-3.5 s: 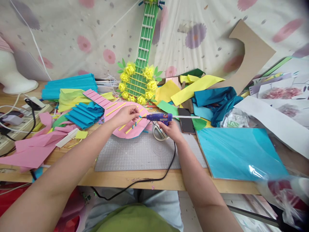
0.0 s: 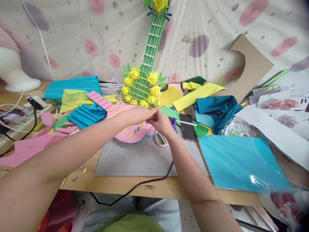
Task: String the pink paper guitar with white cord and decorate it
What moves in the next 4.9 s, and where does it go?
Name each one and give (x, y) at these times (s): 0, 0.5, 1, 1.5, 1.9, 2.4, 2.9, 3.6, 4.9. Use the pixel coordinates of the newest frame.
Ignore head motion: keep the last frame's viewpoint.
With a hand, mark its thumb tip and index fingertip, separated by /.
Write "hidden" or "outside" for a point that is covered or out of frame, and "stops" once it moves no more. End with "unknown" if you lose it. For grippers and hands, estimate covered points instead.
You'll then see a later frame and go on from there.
small blue paper roll: (148, 121) (147, 123) (143, 126) stops
left hand: (146, 119)/(152, 116) (139, 114)/(143, 111) (134, 126)/(139, 123) stops
right hand: (148, 122)/(150, 114) (147, 123)/(148, 119) (144, 127)/(143, 125) (144, 127)/(142, 126) stops

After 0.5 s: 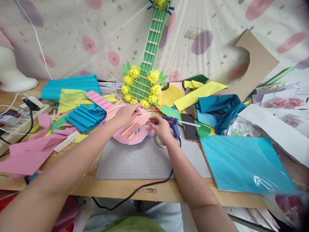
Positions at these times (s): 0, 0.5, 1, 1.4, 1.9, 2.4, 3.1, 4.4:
small blue paper roll: (148, 123) (144, 127) stops
left hand: (140, 115)/(143, 111) (135, 127)/(140, 123) stops
right hand: (148, 124)/(149, 119) (145, 128)/(144, 126) (144, 128)/(143, 127) stops

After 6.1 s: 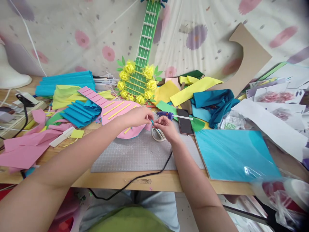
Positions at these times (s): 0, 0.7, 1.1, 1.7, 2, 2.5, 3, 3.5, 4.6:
small blue paper roll: (153, 122) (146, 111) (143, 114) (143, 115) stops
left hand: (149, 121)/(153, 122) (144, 113)/(140, 115) (142, 114)/(139, 116) (141, 115)/(138, 118) (141, 116)/(138, 119) (142, 115)/(138, 118) (142, 115)/(138, 118) (143, 114)/(136, 117) (142, 115)/(136, 116)
right hand: (154, 123)/(160, 123) (164, 122)/(170, 121) (165, 120)/(163, 123) (160, 122)/(162, 127) stops

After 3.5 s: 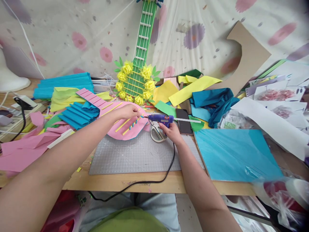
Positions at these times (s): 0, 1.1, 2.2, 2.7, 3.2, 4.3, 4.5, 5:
blue hot glue gun: (163, 119) (162, 119) (170, 117) stops
left hand: (142, 115)/(135, 118) (141, 116)/(135, 117) (141, 115)/(136, 116) (141, 116)/(140, 116) (143, 119)/(141, 118) (141, 113)/(140, 114) (141, 110)/(142, 112) (131, 118)/(133, 115)
right hand: (159, 124)/(159, 126) (158, 123)/(159, 127) (165, 120)/(166, 122) (166, 126)/(174, 126) (147, 118)/(147, 115) (140, 115)/(145, 114) (142, 116)/(146, 114) (141, 121)/(143, 119)

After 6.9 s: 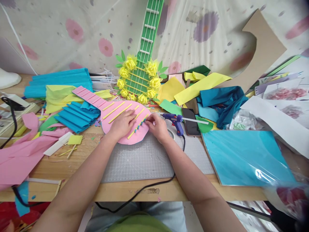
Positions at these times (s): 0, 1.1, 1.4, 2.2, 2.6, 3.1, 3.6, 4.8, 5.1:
pink paper guitar: (121, 119) (121, 119) (121, 119) (121, 119) (121, 119) (122, 118) (122, 125) (121, 126) (121, 127)
small blue paper roll: (145, 121) (144, 120) (144, 121) (145, 120) (151, 123) stops
left hand: (136, 120)/(137, 116) (135, 120)/(138, 116) (135, 119)/(138, 116) (136, 120)/(138, 116) (135, 120)/(137, 116) (125, 112)/(126, 101) (84, 127)/(93, 107) (97, 129)/(98, 111) (91, 128)/(95, 109)
right hand: (147, 122)/(148, 121) (147, 122)/(146, 117) (147, 121)/(148, 118) (146, 122)/(150, 120) (152, 118)/(155, 115) (151, 119)/(149, 117) (157, 116)/(155, 112) (157, 118)/(154, 114) (157, 119)/(154, 115)

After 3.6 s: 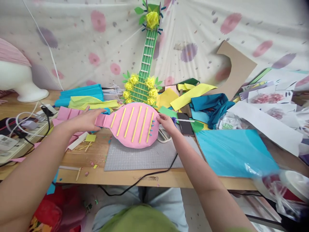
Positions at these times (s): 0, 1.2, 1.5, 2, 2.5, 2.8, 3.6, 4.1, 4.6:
pink paper guitar: (128, 124) (127, 126) (127, 126) (127, 125) (130, 120) (134, 119) (132, 121) stops
left hand: (99, 126)/(106, 112) (109, 128)/(110, 114) (105, 127)/(108, 113) (106, 123)/(110, 111) (112, 109)/(121, 101) (117, 106)/(124, 98) (143, 126)/(145, 125) (146, 125)/(147, 124) (145, 125)/(147, 124)
right hand: (155, 117)/(153, 115) (155, 119)/(153, 116) (155, 120)/(153, 117) (154, 123)/(152, 120) (155, 125)/(155, 121) (156, 125)/(155, 121) (152, 125)/(152, 119) (152, 125)/(152, 119) (152, 125)/(153, 122)

